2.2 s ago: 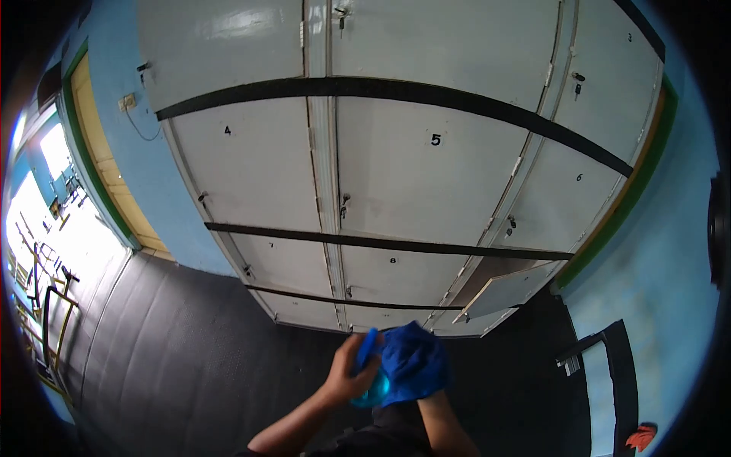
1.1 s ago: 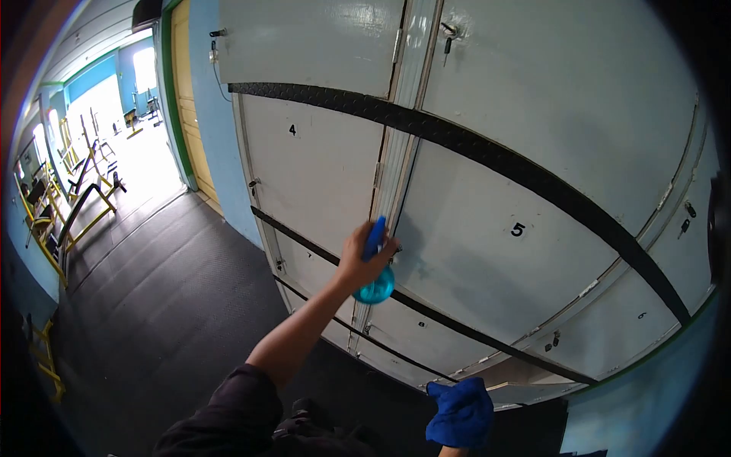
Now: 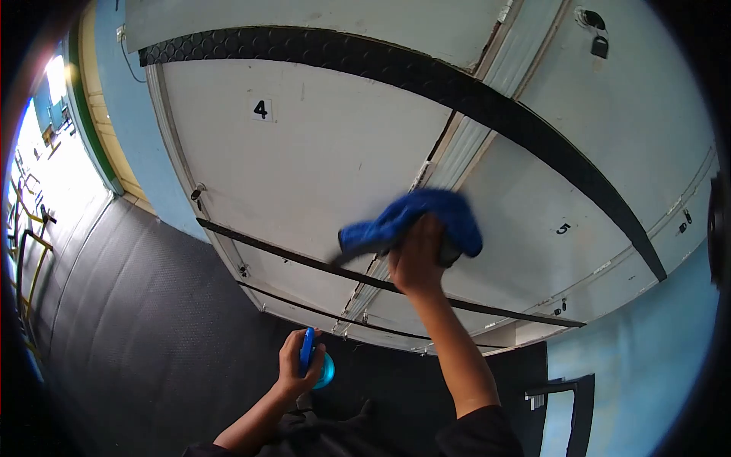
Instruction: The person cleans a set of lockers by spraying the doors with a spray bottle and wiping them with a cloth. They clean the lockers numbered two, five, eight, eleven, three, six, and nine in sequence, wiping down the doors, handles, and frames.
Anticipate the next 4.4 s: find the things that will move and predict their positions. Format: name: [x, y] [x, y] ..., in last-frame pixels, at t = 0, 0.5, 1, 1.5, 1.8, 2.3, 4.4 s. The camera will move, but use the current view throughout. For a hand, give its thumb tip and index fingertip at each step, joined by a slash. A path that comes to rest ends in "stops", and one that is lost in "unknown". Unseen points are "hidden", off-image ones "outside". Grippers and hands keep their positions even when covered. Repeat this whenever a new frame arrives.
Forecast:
blue spray bottle: [316, 362] [312, 374] [303, 373] [292, 375] [318, 380] [379, 371] [396, 378]
blue and grey cloth: [413, 224] [408, 238] [387, 265] [375, 314] [424, 297] [562, 287] [495, 251]
left hand: [320, 348]/[316, 335] [311, 359]/[306, 347] [303, 360]/[298, 348] [292, 362]/[287, 349] [318, 365]/[316, 353] [383, 357]/[382, 343] [396, 364]/[394, 350]
right hand: [396, 248]/[416, 219] [380, 250]/[399, 209] [360, 255]/[389, 233] [373, 299]/[381, 290] [434, 284]/[462, 284] [564, 267]/[572, 269] [464, 234]/[497, 212]

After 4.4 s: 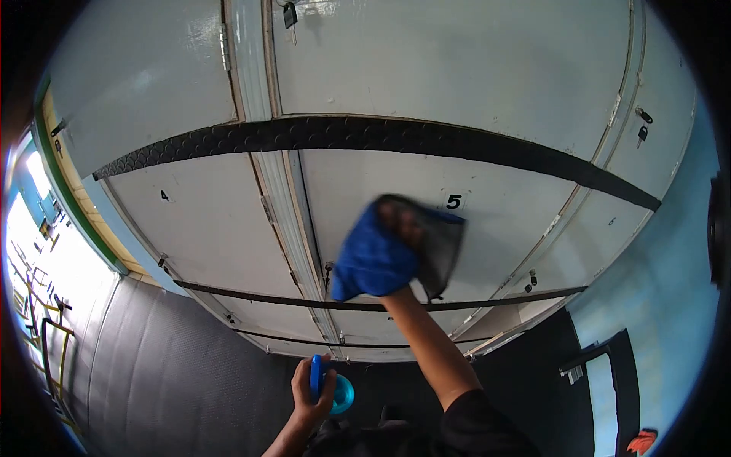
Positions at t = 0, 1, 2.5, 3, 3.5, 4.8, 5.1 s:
blue spray bottle: [332, 387] [307, 400] [300, 403] [286, 404] [317, 418] outside outside
blue and grey cloth: [394, 249] [398, 288] [345, 305] [413, 324] [428, 401] [439, 437] [439, 436]
left hand: [331, 374]/[326, 362] [305, 386]/[298, 376] [297, 389]/[291, 379] [285, 389]/[282, 378] [321, 406]/[320, 395] outside outside/[351, 455]
right hand: [357, 241]/[379, 210] [383, 296]/[371, 291] [324, 298]/[321, 299] [429, 312]/[414, 301] [462, 404]/[448, 392] [469, 436]/[455, 420] [468, 431]/[450, 420]

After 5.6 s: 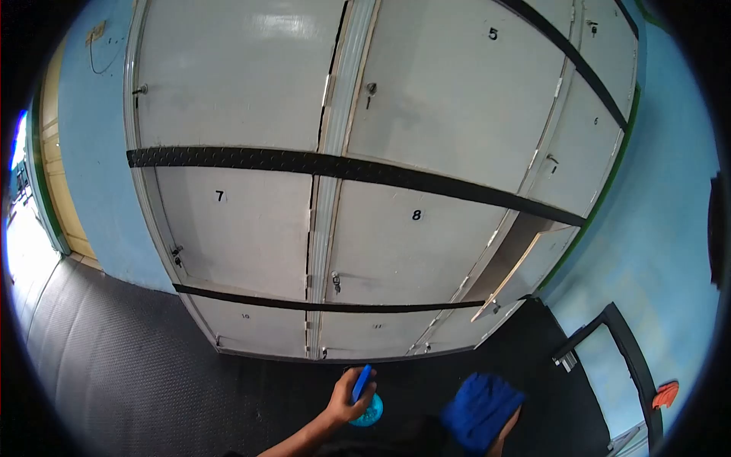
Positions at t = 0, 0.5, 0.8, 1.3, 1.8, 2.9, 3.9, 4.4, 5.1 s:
blue spray bottle: [365, 401] [355, 358] [373, 332] [370, 292] [364, 336] [342, 324] [352, 313] [342, 327] [341, 327]
blue and grey cloth: [481, 411] [450, 340] [458, 334] [451, 342] [489, 262] [367, 214] [420, 279] [399, 275] [358, 238]
left hand: [371, 389]/[369, 377] [361, 344]/[355, 331] [373, 317]/[367, 305] [374, 271]/[365, 264] [367, 322]/[359, 311] [345, 313]/[338, 291] [341, 299]/[329, 284] [342, 318]/[327, 279] [343, 320]/[327, 283]
right hand: [474, 397]/[489, 390] [468, 323]/[478, 312] [479, 322]/[483, 313] [473, 300]/[475, 291] [459, 267]/[463, 259] [362, 229]/[358, 218] [419, 293]/[425, 286] [386, 289]/[381, 272] [360, 254]/[347, 231]

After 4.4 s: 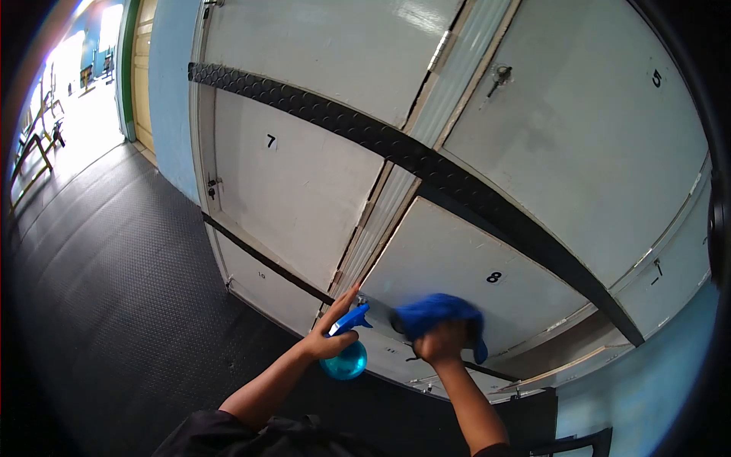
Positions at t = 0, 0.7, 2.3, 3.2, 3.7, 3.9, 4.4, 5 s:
blue spray bottle: [345, 347] [344, 345] [343, 344] [333, 343] [336, 337] [337, 336] [334, 330] [321, 325]
blue and grey cloth: [440, 319] [412, 259] [363, 236] [380, 303] [468, 361] [469, 351] [363, 339] [389, 332]
left hand: [350, 337]/[356, 287] [351, 338]/[355, 290] [351, 336]/[349, 292] [334, 335]/[351, 286] [336, 333]/[351, 283] [336, 334]/[351, 285] [333, 326]/[351, 283] [322, 320]/[343, 289]
right hand: [417, 328]/[422, 306] [406, 279]/[404, 245] [347, 250]/[355, 225] [378, 305]/[390, 294] [495, 353]/[501, 351] [496, 358]/[492, 357] [363, 338]/[367, 333] [398, 315]/[389, 335]

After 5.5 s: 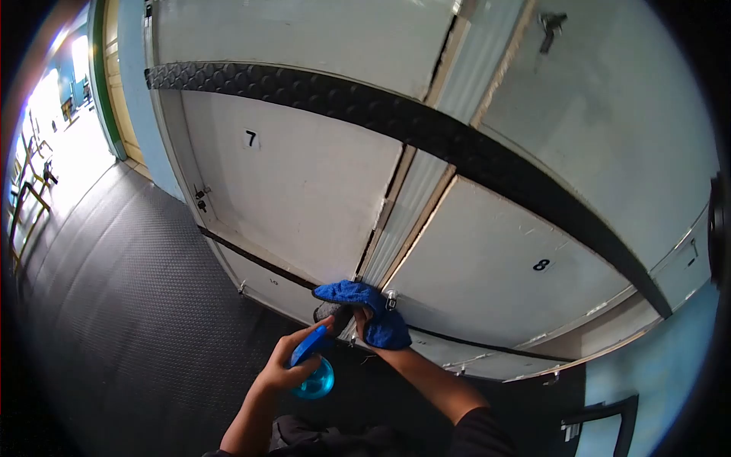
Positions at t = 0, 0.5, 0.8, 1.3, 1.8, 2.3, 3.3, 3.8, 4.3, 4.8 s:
blue spray bottle: [312, 367] [283, 379] [286, 383] [297, 382] [303, 383] [302, 392] outside outside [381, 400] [399, 408]
blue and grey cloth: [363, 311] [363, 273] [383, 220] [502, 156] [405, 213] [368, 294] outside outside [446, 447] [462, 427]
left hand: [314, 365]/[330, 324] [284, 382]/[297, 333] [286, 384]/[297, 335] [300, 384]/[314, 338] [303, 383]/[317, 338] [303, 393]/[316, 350] outside [364, 454]/[369, 446] [384, 387]/[387, 380] [403, 399]/[402, 392]
right hand: [347, 306]/[335, 295] [343, 263]/[375, 245] [347, 204]/[444, 166] [499, 121]/[580, 92] [379, 232]/[395, 192] [343, 307]/[342, 287] outside outside [467, 447]/[460, 424] [461, 424]/[462, 414]

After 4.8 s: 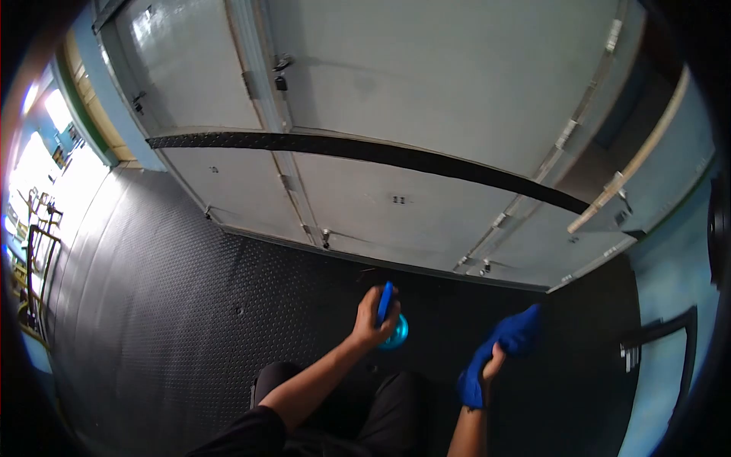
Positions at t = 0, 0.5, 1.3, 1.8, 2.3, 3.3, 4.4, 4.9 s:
blue spray bottle: [391, 320] [325, 343] [307, 335] [314, 337] [315, 336] [315, 333] [352, 355] [343, 344]
blue and grey cloth: [500, 351] [424, 205] [358, 204] [352, 181] [491, 202] [410, 189] [442, 199] [445, 267]
left hand: [395, 305]/[392, 293] [327, 337]/[321, 325] [305, 327]/[301, 317] [314, 331]/[309, 320] [316, 330]/[310, 319] [314, 327]/[310, 316] [350, 347]/[350, 336] [342, 337]/[340, 326]
right hand: [497, 345]/[497, 331] [399, 224]/[418, 182] [356, 223]/[339, 201] [357, 191]/[321, 170] [466, 219]/[470, 196] [418, 212]/[402, 197] [424, 208]/[426, 185] [435, 268]/[433, 262]

